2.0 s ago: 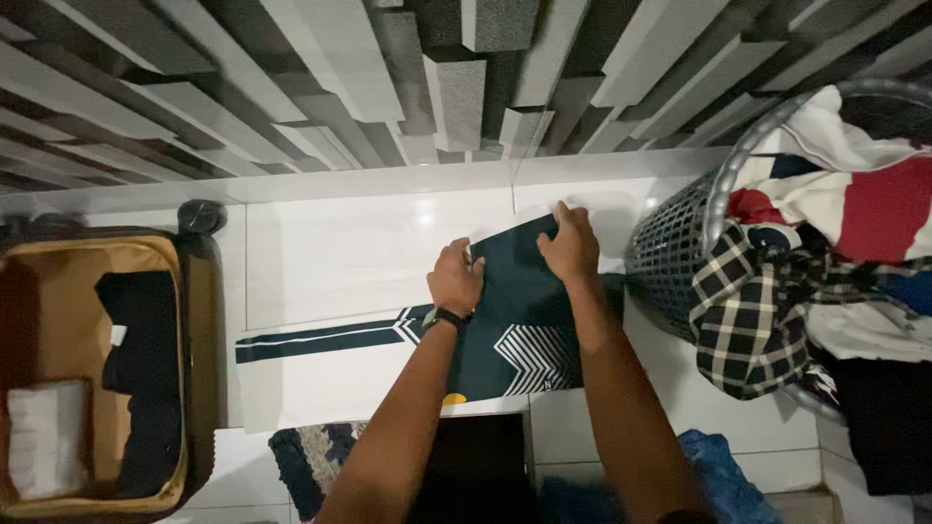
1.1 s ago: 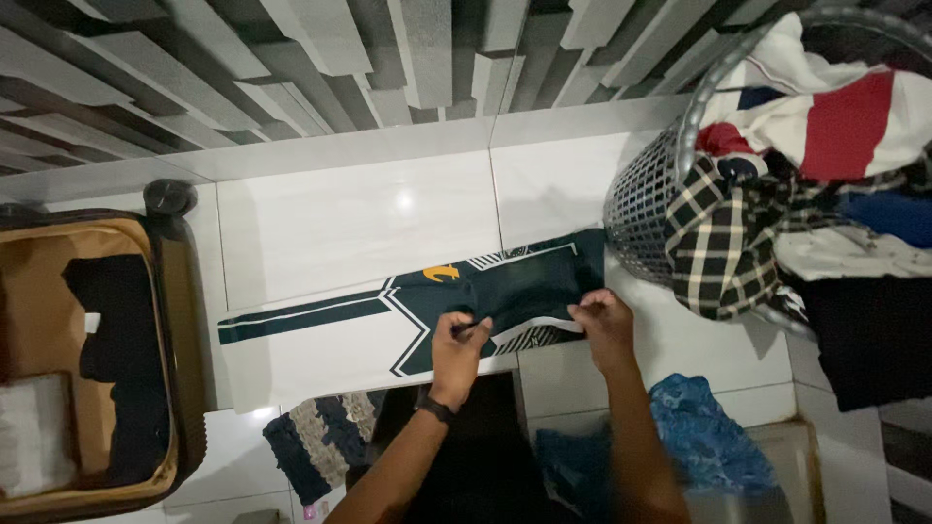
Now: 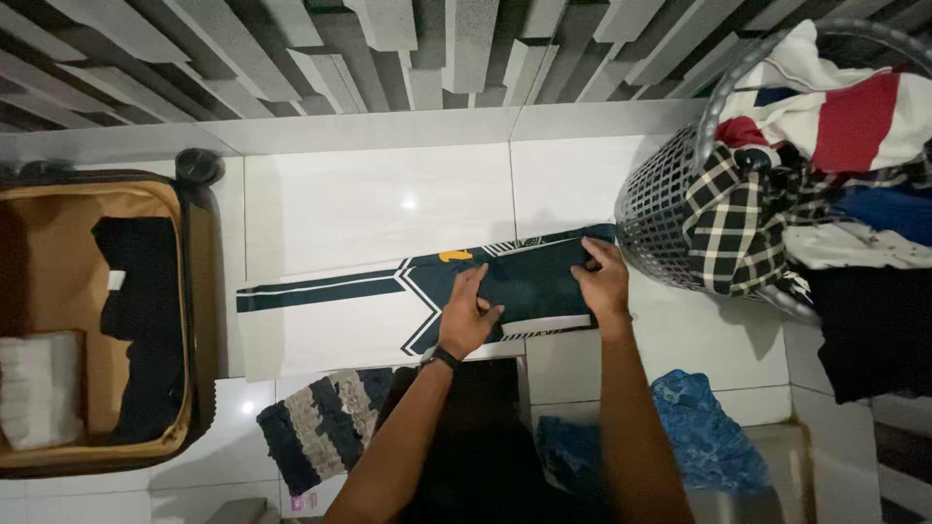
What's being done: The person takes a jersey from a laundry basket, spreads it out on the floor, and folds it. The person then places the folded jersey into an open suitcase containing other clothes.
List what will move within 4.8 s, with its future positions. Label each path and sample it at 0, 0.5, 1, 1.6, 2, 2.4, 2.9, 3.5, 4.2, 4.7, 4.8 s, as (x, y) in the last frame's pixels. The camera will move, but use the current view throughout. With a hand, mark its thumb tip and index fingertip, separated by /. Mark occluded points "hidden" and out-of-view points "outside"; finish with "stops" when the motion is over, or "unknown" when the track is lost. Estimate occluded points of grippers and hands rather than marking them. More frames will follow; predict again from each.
left hand: (499, 309)/(487, 265) (499, 305)/(493, 268) (515, 317)/(489, 264) (514, 320)/(490, 267) (480, 312)/(465, 269) (335, 322)/(315, 285) (332, 316)/(298, 289) (293, 332)/(274, 303) (263, 342)/(221, 330) (271, 340)/(230, 339) (268, 338)/(236, 341)
right hand: (573, 271)/(583, 240) (509, 292)/(511, 267) (555, 295)/(570, 263) (534, 287)/(540, 253) (517, 275)/(526, 241) (515, 285)/(522, 250) (493, 285)/(508, 251) (457, 313)/(462, 279) (377, 341)/(362, 310) stops

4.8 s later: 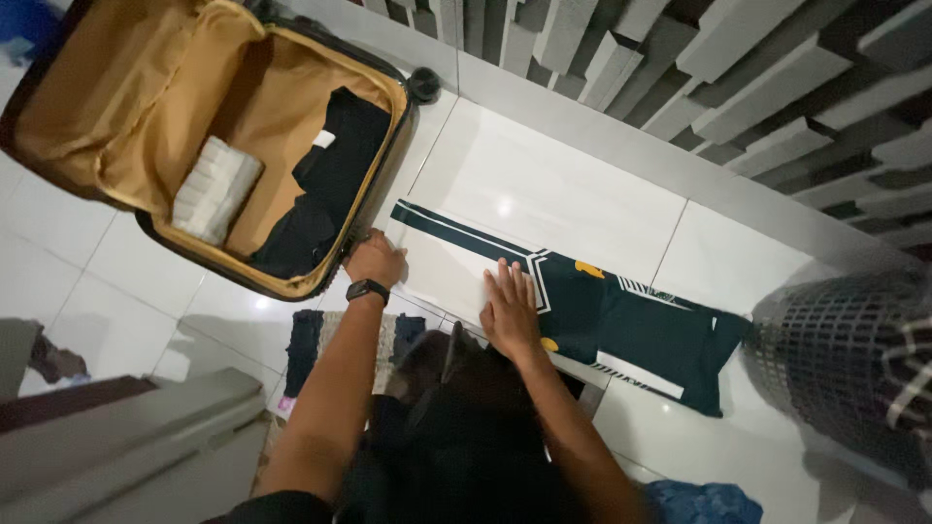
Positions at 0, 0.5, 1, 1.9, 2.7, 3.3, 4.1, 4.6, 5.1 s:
dark green and white jersey: (562, 304) (559, 297) (557, 297) (610, 314) (612, 319) (615, 320) (612, 316) (614, 317) (611, 325)
left hand: (403, 249)/(375, 237) (402, 246)/(383, 239) (410, 233)/(415, 224) (555, 336)/(569, 301) (524, 305)/(515, 267) (531, 288)/(524, 241) (509, 337)/(502, 283) (490, 324)/(494, 288) (485, 324)/(494, 285)
right hand: (487, 302)/(489, 271) (485, 296)/(486, 262) (444, 248)/(470, 219) (604, 312)/(580, 291) (576, 315)/(590, 283) (585, 322)/(609, 287) (576, 311)/(598, 276) (557, 304)/(578, 249) (574, 317)/(593, 259)

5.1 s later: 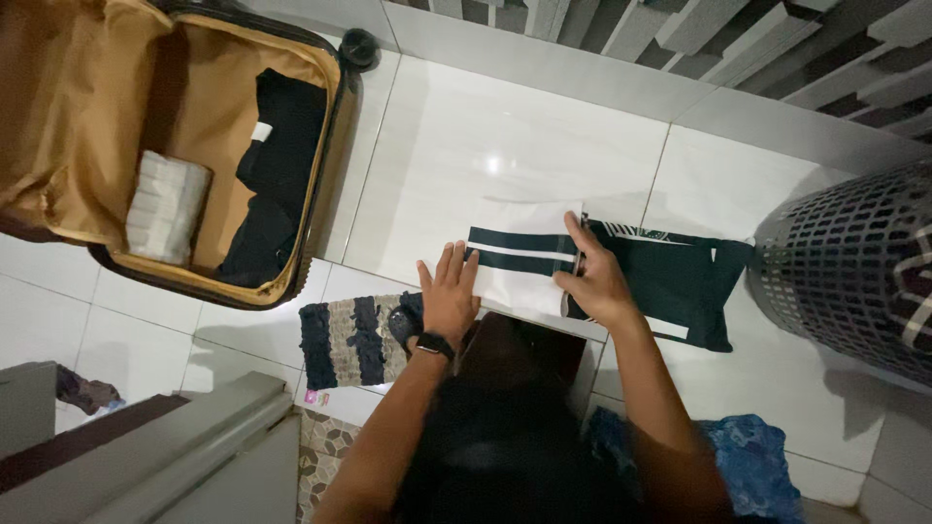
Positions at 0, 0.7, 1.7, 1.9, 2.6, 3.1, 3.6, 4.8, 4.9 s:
dark green and white jersey: (600, 277) (606, 273) (610, 274) (612, 274) (610, 267) (604, 268) (599, 267) (521, 245) (523, 246)
left hand: (472, 296)/(473, 255) (473, 312)/(482, 252) (519, 248)/(499, 204) (517, 248)/(492, 204) (509, 244)/(480, 201) (492, 194)/(484, 216) (490, 205)/(478, 211) (395, 216)/(390, 223) (400, 211)/(393, 221)
right hand: (558, 277)/(569, 210) (573, 287)/(591, 236) (551, 265)/(571, 226) (549, 265)/(578, 224) (552, 265)/(587, 229) (547, 264)/(569, 230) (548, 260)/(567, 226) (445, 223)/(465, 187) (447, 224)/(466, 188)

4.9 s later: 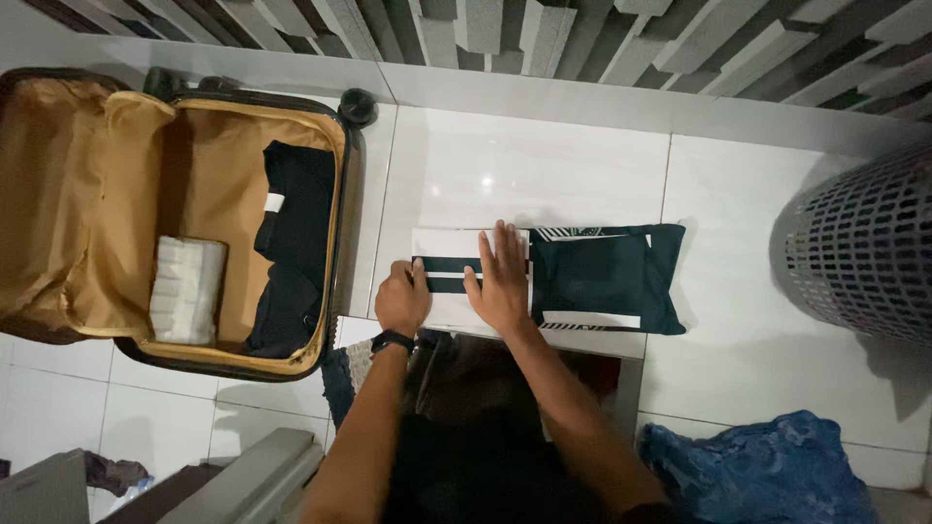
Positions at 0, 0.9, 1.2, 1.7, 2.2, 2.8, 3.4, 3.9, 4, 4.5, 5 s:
dark green and white jersey: (546, 278) (555, 280) (605, 280) (615, 279) (612, 275) (619, 273) (617, 276) stops
left hand: (418, 261)/(412, 272) (444, 253)/(440, 261) (539, 252)/(528, 251) (638, 308)/(621, 272) (589, 278)/(567, 235) (600, 278)/(580, 234) (551, 327)/(563, 307) (559, 329)/(565, 311) (564, 327)/(565, 306) (609, 301)/(587, 244) (625, 304)/(588, 239)
right hand: (467, 268)/(483, 232) (481, 265)/(494, 231) (561, 257)/(546, 223) (677, 262)/(646, 248) (653, 282)/(636, 255) (613, 276)/(632, 236) (612, 278)/(633, 242) (661, 278)/(685, 252) (674, 285)/(697, 260) (665, 296)/(683, 261) (643, 259)/(661, 223)

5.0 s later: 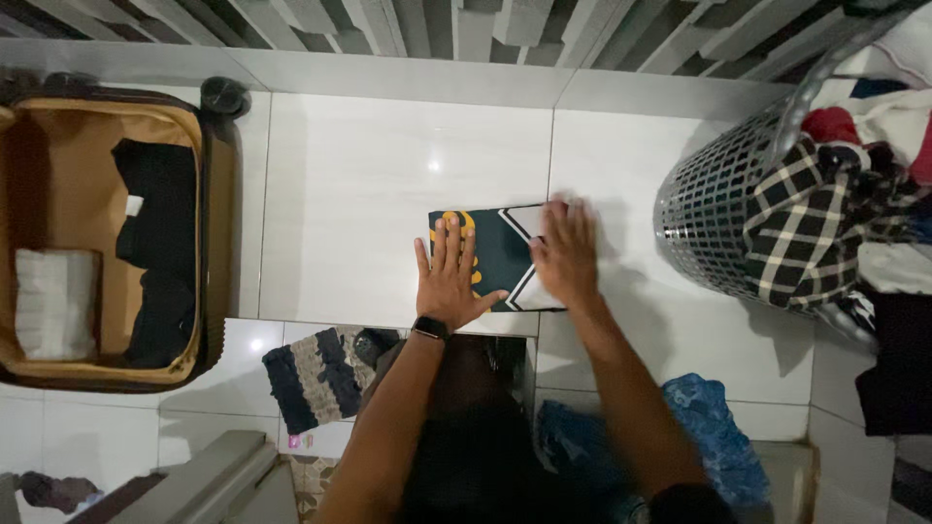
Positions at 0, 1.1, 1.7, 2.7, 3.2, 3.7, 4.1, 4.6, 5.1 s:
dark green and white jersey: (497, 258) (392, 220) (330, 241) (326, 250) (332, 243) (326, 244) (322, 237) (317, 244) (325, 240)
left hand: (507, 288)/(468, 224) (338, 224)/(332, 245) (311, 318)/(309, 274) (285, 267)/(287, 261) (287, 246)/(284, 256) (315, 245)/(296, 214) (316, 237)/(296, 207) (306, 241)/(282, 212) (298, 258)/(304, 279)
right hand: (532, 241)/(546, 204) (380, 293)/(382, 251) (360, 304)/(348, 264) (353, 244)/(368, 243) (363, 218)/(374, 224) (354, 220)/(363, 202) (316, 228)/(318, 197) (325, 232)/(313, 206) (325, 287)/(299, 245)

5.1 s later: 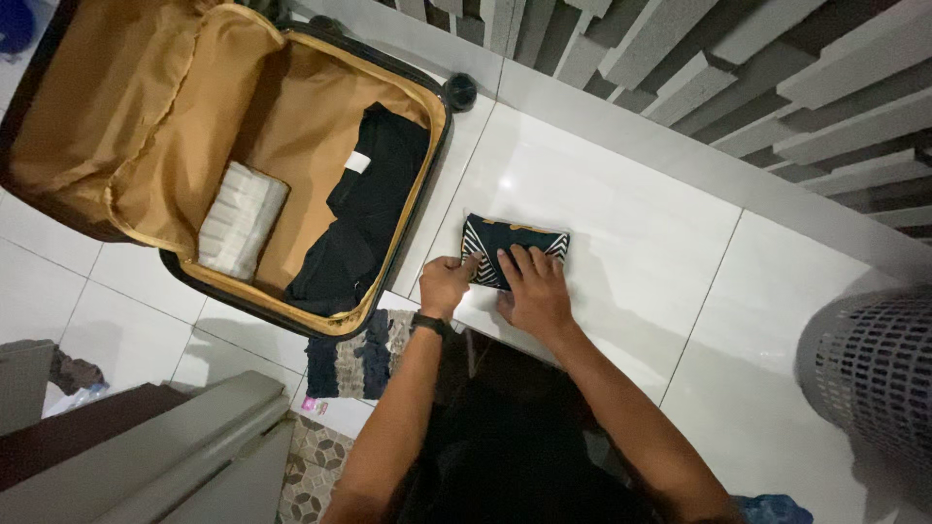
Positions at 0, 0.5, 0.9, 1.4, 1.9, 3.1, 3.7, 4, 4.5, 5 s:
dark green and white jersey: (514, 253) (499, 232) (514, 246) (527, 279) (534, 262) (527, 260) (536, 262) (545, 259) (456, 254) (288, 238)
left hand: (477, 259)/(469, 277) (466, 258)/(458, 253) (482, 270)/(478, 251) (493, 265)/(494, 256) (506, 263)/(486, 228) (482, 267)/(451, 231) (514, 267)/(501, 269) (526, 261)/(511, 242) (423, 268)/(411, 235) (258, 268)/(253, 252)
right hand: (502, 296)/(502, 252) (510, 258)/(522, 241) (530, 255)/(519, 240) (575, 259)/(565, 251) (574, 243)/(596, 221) (569, 267)/(598, 239) (568, 264)/(566, 249) (577, 264)/(569, 252) (499, 227)/(472, 221) (308, 200)/(297, 188)

